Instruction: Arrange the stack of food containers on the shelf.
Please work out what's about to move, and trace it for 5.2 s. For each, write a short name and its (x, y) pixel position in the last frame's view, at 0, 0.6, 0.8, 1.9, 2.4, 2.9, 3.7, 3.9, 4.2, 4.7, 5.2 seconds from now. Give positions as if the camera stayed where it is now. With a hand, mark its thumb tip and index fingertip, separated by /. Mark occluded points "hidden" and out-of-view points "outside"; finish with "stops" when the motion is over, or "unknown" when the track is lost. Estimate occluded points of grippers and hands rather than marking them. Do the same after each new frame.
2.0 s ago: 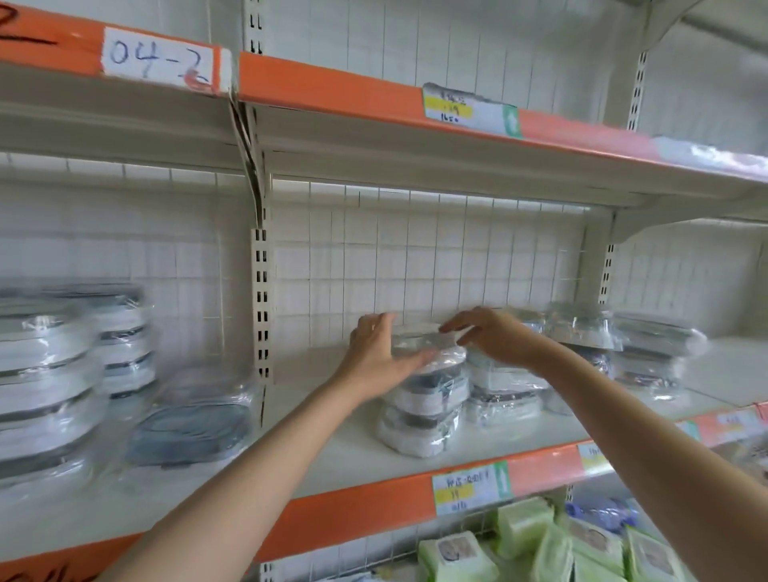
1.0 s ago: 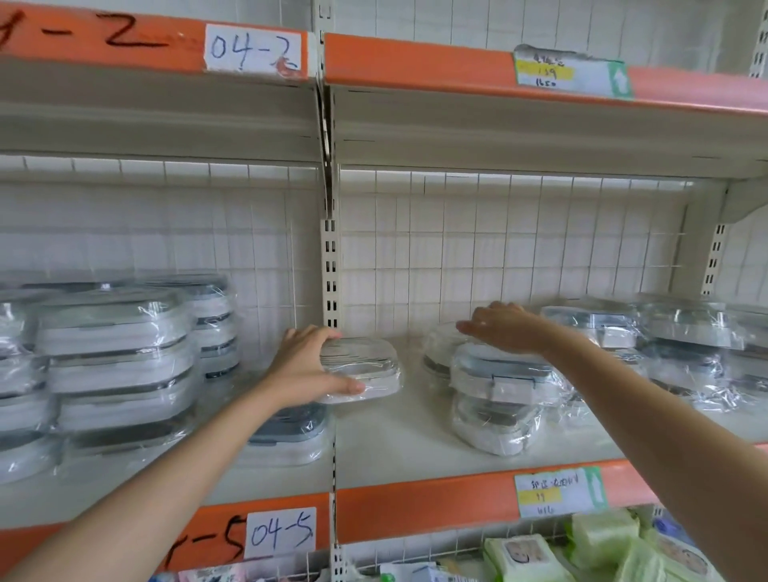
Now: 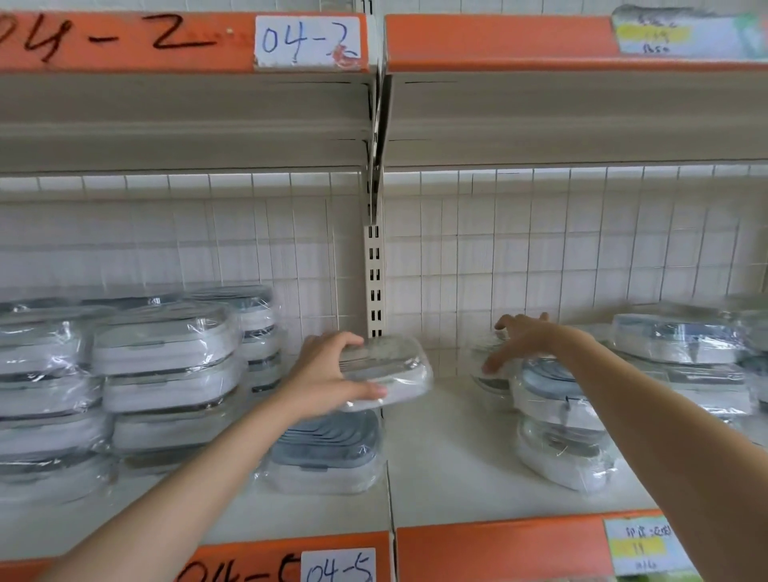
wrapped green-lid food container: (382, 372) (426, 413) stops
wrapped blue-lid food container: (559, 394) (559, 394) (559, 394) (526, 379) (331, 414) (321, 418) (331, 410) (321, 413) (328, 420) (338, 408) (330, 411)
wrapped green-lid food container: (498, 362) (435, 385) (417, 385) (428, 387) stops
wrapped green-lid food container: (566, 454) (566, 454) (566, 454) (566, 454) (526, 447) (458, 349) (430, 341) stops
wrapped green-lid food container: (496, 396) (496, 396) (496, 396) (496, 396) (496, 396) (496, 396) (496, 396) (530, 409) (539, 435) (429, 299) (423, 307)
left hand: (388, 389)/(368, 335) (382, 396)/(359, 370) (353, 397)/(339, 377) (533, 391)/(487, 337) (335, 407)/(343, 374) (352, 428)/(355, 374) (358, 417)/(345, 389) (364, 413)/(353, 384) (381, 396)/(343, 388) (380, 383)/(345, 376) (378, 381)/(340, 387)
right hand: (482, 367)/(495, 328) (412, 392)/(429, 344) (419, 416)/(423, 351) (586, 360)/(555, 355) (522, 475)/(510, 403) (446, 344)/(472, 321) (517, 362)/(494, 345) (540, 398)/(502, 380) (526, 447)/(511, 390) (432, 307)/(435, 278) (463, 325)/(458, 280)

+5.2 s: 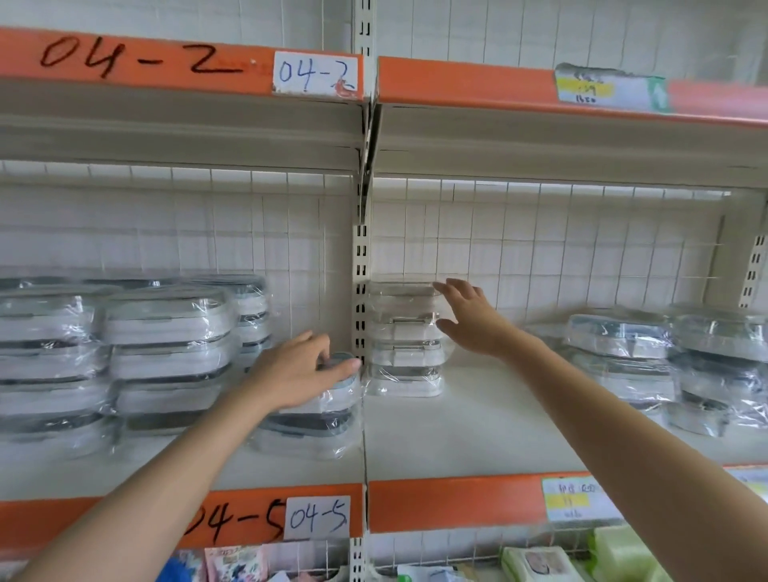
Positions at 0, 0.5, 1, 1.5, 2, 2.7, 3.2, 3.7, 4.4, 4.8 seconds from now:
wrapped blue-lid food container: (317, 384) (331, 384) (446, 387) (448, 383) (346, 387) (328, 368) (317, 355) (313, 344) (317, 351) (317, 351)
wrapped blue-lid food container: (308, 430) (327, 436) (446, 431) (446, 429) (341, 432) (328, 404) (320, 388) (321, 380) stops
wrapped pink-lid food container: hidden hidden (325, 383) (325, 426) (269, 328) (285, 382) (322, 435) stops
left hand: (360, 361)/(326, 367) (356, 364)/(329, 350) (333, 376)/(313, 343) (342, 437)/(329, 398) (281, 343)/(257, 290) (297, 402)/(288, 343) (314, 353)/(279, 342) (315, 365)/(288, 347) (537, 379)/(518, 358) (627, 389)/(560, 346)
right hand: (438, 318)/(436, 277) (410, 384)/(405, 355) (462, 435)/(452, 364) (458, 428)/(455, 366) (360, 428)/(355, 360) (366, 344)/(351, 321) (382, 354)/(349, 334) (355, 356)/(328, 335) (631, 361)/(621, 313) (662, 371)/(637, 313)

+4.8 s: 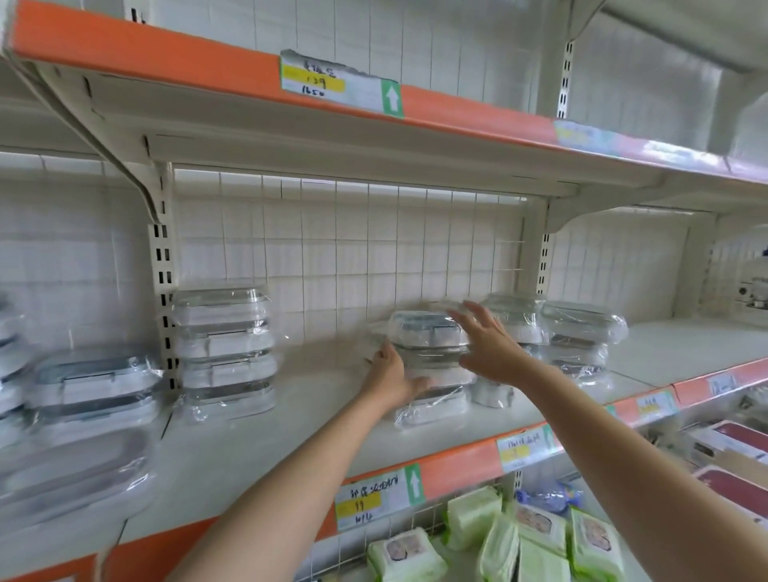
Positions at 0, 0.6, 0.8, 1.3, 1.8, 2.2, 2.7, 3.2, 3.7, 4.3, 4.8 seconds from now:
wrapped blue-lid food container: (427, 329) (375, 337) (324, 327) (167, 376) (94, 440) (72, 440) (79, 364) (88, 339) (96, 344) stops
wrapped green-lid food container: (432, 368) (379, 390) (372, 383) (338, 360) (298, 399) (178, 454) outside outside outside (239, 434) (271, 446)
wrapped green-lid food container: (430, 404) (368, 420) (368, 420) (368, 420) (368, 420) (368, 420) (368, 420) (368, 420) (368, 420) (395, 407) (286, 383)
left hand: (434, 378)/(386, 343) (385, 350)/(345, 305) (324, 331)/(295, 305) (160, 383)/(137, 341) (63, 481)/(78, 411) (35, 486)/(60, 407) (28, 456)/(28, 367) (27, 445)/(46, 411) (73, 419)/(84, 396) (300, 435)/(306, 392) (254, 322)/(250, 313)
right hand: (462, 358)/(444, 306) (382, 359)/(379, 309) (378, 390)/(385, 327) (333, 386)/(357, 324) (318, 427)/(326, 355) (228, 434)/(229, 380) (56, 371)/(82, 321) (75, 333)/(85, 311) (153, 331)/(126, 321) (402, 436)/(400, 386) (304, 402)/(314, 348)

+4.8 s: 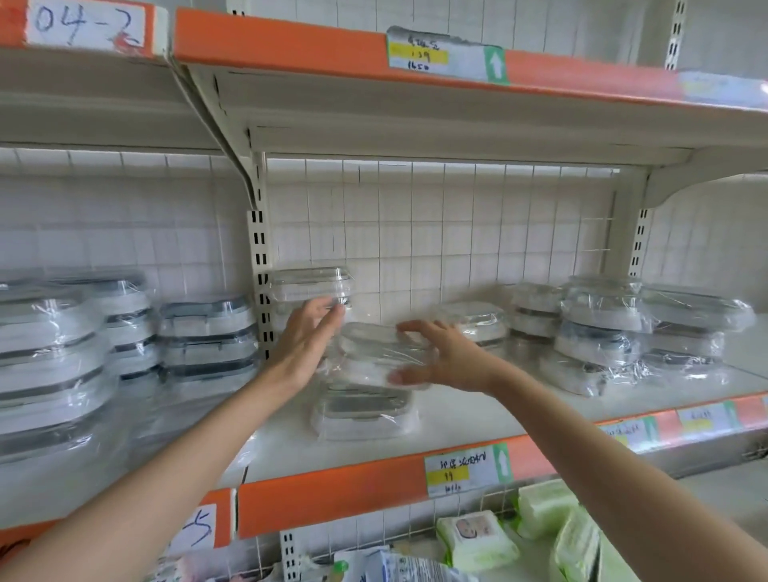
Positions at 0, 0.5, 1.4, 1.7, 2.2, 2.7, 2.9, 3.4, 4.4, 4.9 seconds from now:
wrapped green-lid food container: (365, 410) (365, 410) (365, 410) (365, 410) (365, 410) (365, 410) (365, 410) (380, 417) (413, 356) (392, 361)
wrapped green-lid food container: (379, 355) (375, 373) (369, 373) (372, 379) (372, 379) (372, 379) (372, 379) (385, 381) (402, 332) (404, 335)
wrapped green-lid food container: (470, 320) (465, 324) (443, 309) (369, 337) (373, 338) (378, 337) (379, 333) (390, 342) (400, 307) (404, 307)
wrapped green-lid food container: (458, 356) (458, 356) (458, 356) (458, 356) (459, 356) (479, 348) (434, 292) (389, 301) (403, 280) (407, 279)
left hand: (347, 298)/(338, 291) (387, 408)/(403, 332) (386, 389)/(374, 328) (337, 303)/(327, 277) (359, 377)/(368, 319) (351, 371)/(361, 304) (351, 366)/(340, 305) (365, 379)/(356, 352) (416, 364)/(415, 359) (462, 355)/(460, 345)
right hand: (390, 376)/(396, 326) (477, 346)/(470, 302) (444, 321)/(451, 285) (371, 344)/(361, 305) (448, 384)/(463, 346) (456, 349)/(495, 341) (424, 295)/(451, 284) (396, 363)/(391, 271) (413, 317)/(410, 255) (551, 313)/(563, 270)

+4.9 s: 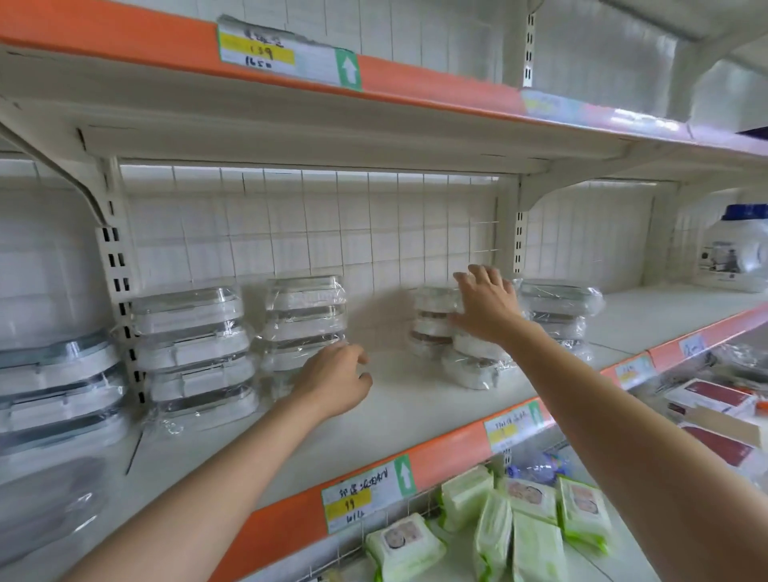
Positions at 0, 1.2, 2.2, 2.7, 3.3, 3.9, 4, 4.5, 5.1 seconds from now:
wrapped green-lid food container: (486, 306) (352, 410) (226, 430) (192, 449) (190, 450) (182, 456) stops
wrapped blue-lid food container: (480, 344) (463, 346) (319, 356) (334, 397) (320, 406) (132, 365) (90, 346) (76, 325) (44, 328)
left hand: (366, 366)/(365, 355) (342, 361)/(332, 367) (223, 479)/(215, 375) (174, 498)/(184, 405) (178, 495)/(178, 404) (24, 471)/(43, 450) outside/(17, 468) outside outside/(1, 457)
right hand: (448, 313)/(456, 271) (460, 340)/(457, 312) (322, 384)/(333, 304) (350, 414)/(341, 364) (315, 428)/(328, 373) (91, 403)/(126, 318) (36, 382)/(84, 303) (40, 307)/(66, 303) (23, 370)/(37, 321)

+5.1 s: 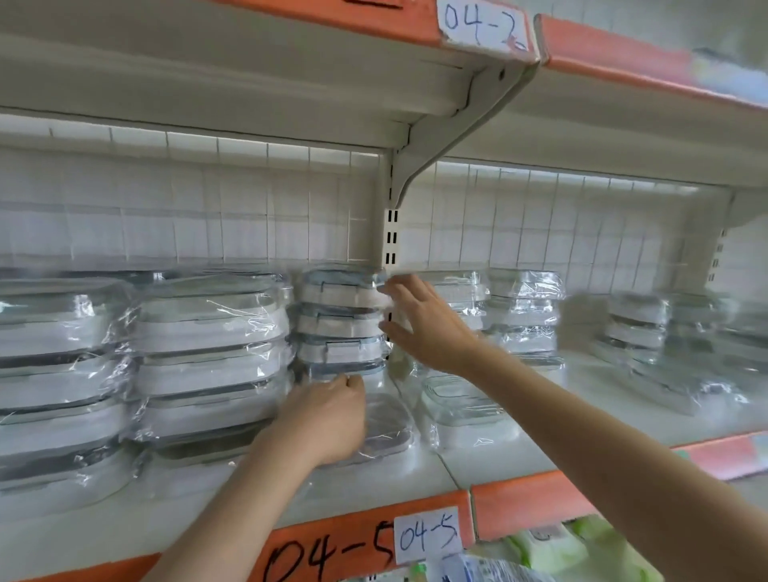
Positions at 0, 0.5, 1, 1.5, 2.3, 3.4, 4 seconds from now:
wrapped green-lid food container: (678, 386) (678, 386) (733, 375) (723, 366) (665, 399) (498, 381) (489, 386)
wrapped green-lid food container: (638, 308) (638, 308) (638, 308) (641, 304) (635, 371) (564, 335) (459, 344)
left hand: (347, 396)/(352, 383) (468, 379)/(465, 359) (656, 371)/(639, 339) (687, 382)/(645, 356) (668, 422)/(590, 368) (508, 389)/(456, 348) (493, 366)/(422, 333)
right hand: (379, 319)/(377, 283) (507, 356)/(496, 346) (662, 361)/(644, 353) (659, 308)/(653, 279) (659, 401)/(665, 369) (620, 362)/(580, 313) (500, 360)/(478, 313)

